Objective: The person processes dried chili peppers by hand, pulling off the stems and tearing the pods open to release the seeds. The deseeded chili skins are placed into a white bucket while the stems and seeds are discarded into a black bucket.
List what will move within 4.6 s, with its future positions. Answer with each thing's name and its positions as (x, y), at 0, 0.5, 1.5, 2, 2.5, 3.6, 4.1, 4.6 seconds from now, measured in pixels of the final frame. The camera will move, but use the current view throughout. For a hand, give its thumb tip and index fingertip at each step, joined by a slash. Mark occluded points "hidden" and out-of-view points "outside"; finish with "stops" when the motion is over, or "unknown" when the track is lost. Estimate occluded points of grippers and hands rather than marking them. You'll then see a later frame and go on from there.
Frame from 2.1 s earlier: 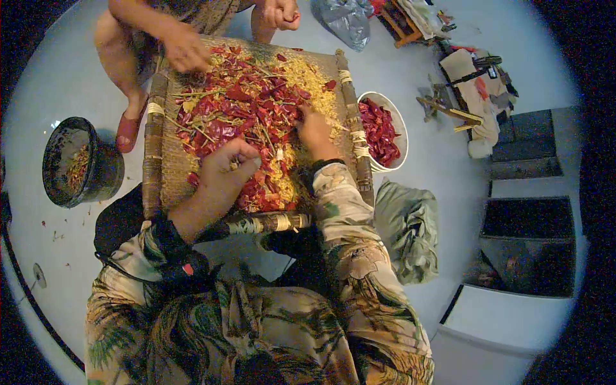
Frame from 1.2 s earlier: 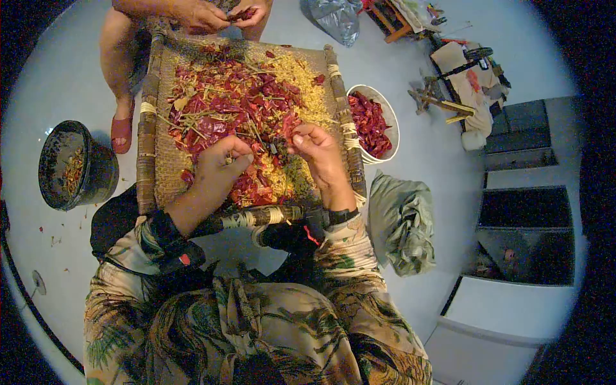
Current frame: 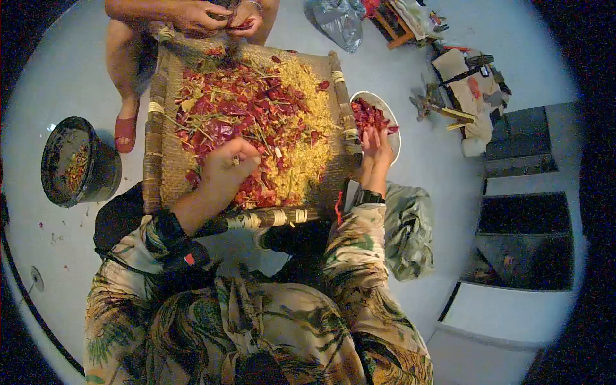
dark red dried chili pod: hidden hidden (287, 152) (275, 162) (275, 163) (275, 163) (301, 147) (291, 147)
bunch of chili stems: (236, 161) (240, 159) (240, 155) hidden hidden (249, 160) (252, 144) (86, 116)
left hand: (257, 162)/(256, 161) (258, 161)/(256, 160) (259, 153)/(256, 155) (262, 161)/(262, 154) (260, 164)/(256, 159) (265, 161)/(263, 158) (250, 146)/(247, 150) (81, 117)/(90, 116)
right hand: (380, 128)/(378, 125) (270, 97)/(263, 82) (289, 156)/(279, 155) (277, 165)/(274, 154) (272, 169)/(274, 152) (277, 161)/(270, 157) (307, 146)/(296, 147) (297, 142)/(287, 146)

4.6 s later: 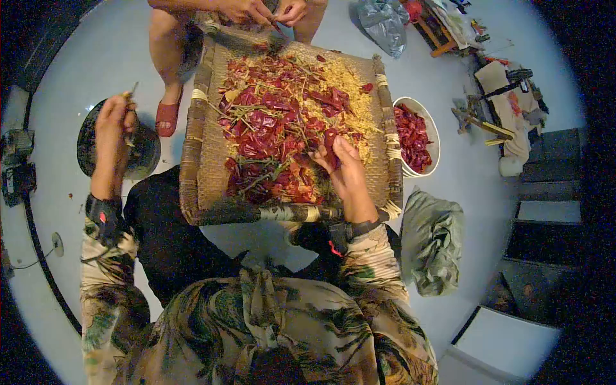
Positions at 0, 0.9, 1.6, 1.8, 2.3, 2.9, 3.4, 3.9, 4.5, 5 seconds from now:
dark red dried chili pod: (331, 144) (328, 137) (336, 143) (335, 145) (326, 150) (329, 153) (343, 150) (334, 152) (334, 153) (347, 150)
dried red chili pod: hidden hidden hidden (282, 122) (299, 143) (311, 144) (325, 144) (317, 146) (314, 147) (330, 146)
chili stem and core scraps: hidden hidden hidden hidden hidden hidden (293, 121) (290, 143) hidden hidden
left hand: (123, 95)/(132, 96) (236, 120)/(237, 102) (276, 126)/(267, 114) (286, 128)/(283, 116) (307, 147)/(314, 133) (304, 139)/(301, 137) (288, 112)/(284, 118) (309, 148)/(305, 145) (307, 145)/(302, 147) (304, 132)/(302, 135)
right hand: (337, 139)/(327, 142) (326, 141)/(324, 131) (325, 144)/(324, 140) (320, 147)/(320, 145) (312, 153)/(312, 138) (313, 153)/(315, 143) (327, 153)/(327, 141) (321, 154)/(321, 142) (320, 154)/(321, 143) (338, 154)/(334, 140)

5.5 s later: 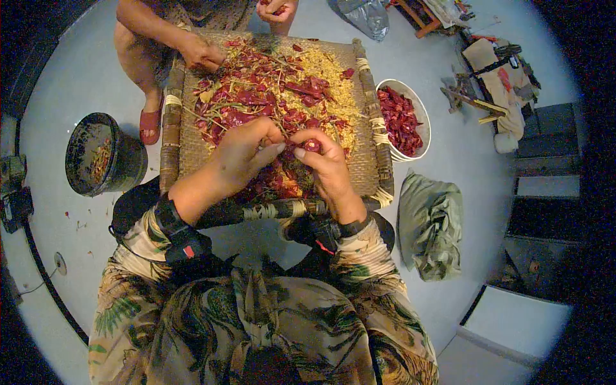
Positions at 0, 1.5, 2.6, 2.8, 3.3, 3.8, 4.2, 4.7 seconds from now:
dark red dried chili pod: (312, 146) (303, 149) (316, 144) (315, 145) (310, 149) (311, 147) (316, 145) (329, 139)
dried red chili pod: (290, 146) (284, 153) (291, 140) (291, 143) (289, 149) (288, 143) (291, 143) (306, 131)
right hand: (296, 153)/(294, 140) (291, 161)/(286, 149) (300, 148)/(302, 137) (297, 151)/(298, 140) (294, 155)/(294, 145) (294, 151)/(295, 142) (300, 150)/(300, 140) (312, 144)/(315, 134)

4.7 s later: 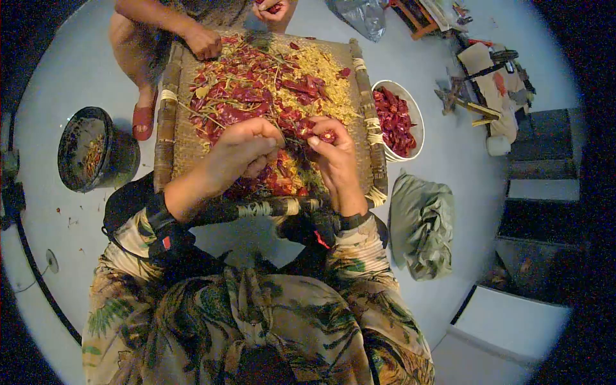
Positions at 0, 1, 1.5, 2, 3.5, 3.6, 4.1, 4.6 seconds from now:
dark red dried chili pod: (326, 138) (300, 153) (297, 152) (330, 142) (323, 141) (321, 142) (308, 150) (323, 140)
dried red chili pod: (304, 129) (280, 145) (278, 142) (309, 129) (301, 131) (299, 132) (288, 140) (304, 132)
chili stem and core scraps: hidden (261, 147) (259, 140) (256, 133) (254, 129) (257, 132) (263, 143) hidden
left hand: (278, 140)/(275, 145) (273, 154)/(270, 151) (271, 146)/(265, 145) (278, 135)/(272, 139) (274, 135)/(273, 137) (276, 139)/(275, 139) (278, 147)/(272, 144) (217, 118)/(217, 120)
right hand: (309, 143)/(312, 133) (291, 157)/(288, 149) (289, 154)/(286, 145) (312, 142)/(316, 134) (305, 143)/(310, 135) (303, 144)/(308, 136) (294, 150)/(296, 143) (308, 144)/(313, 133)

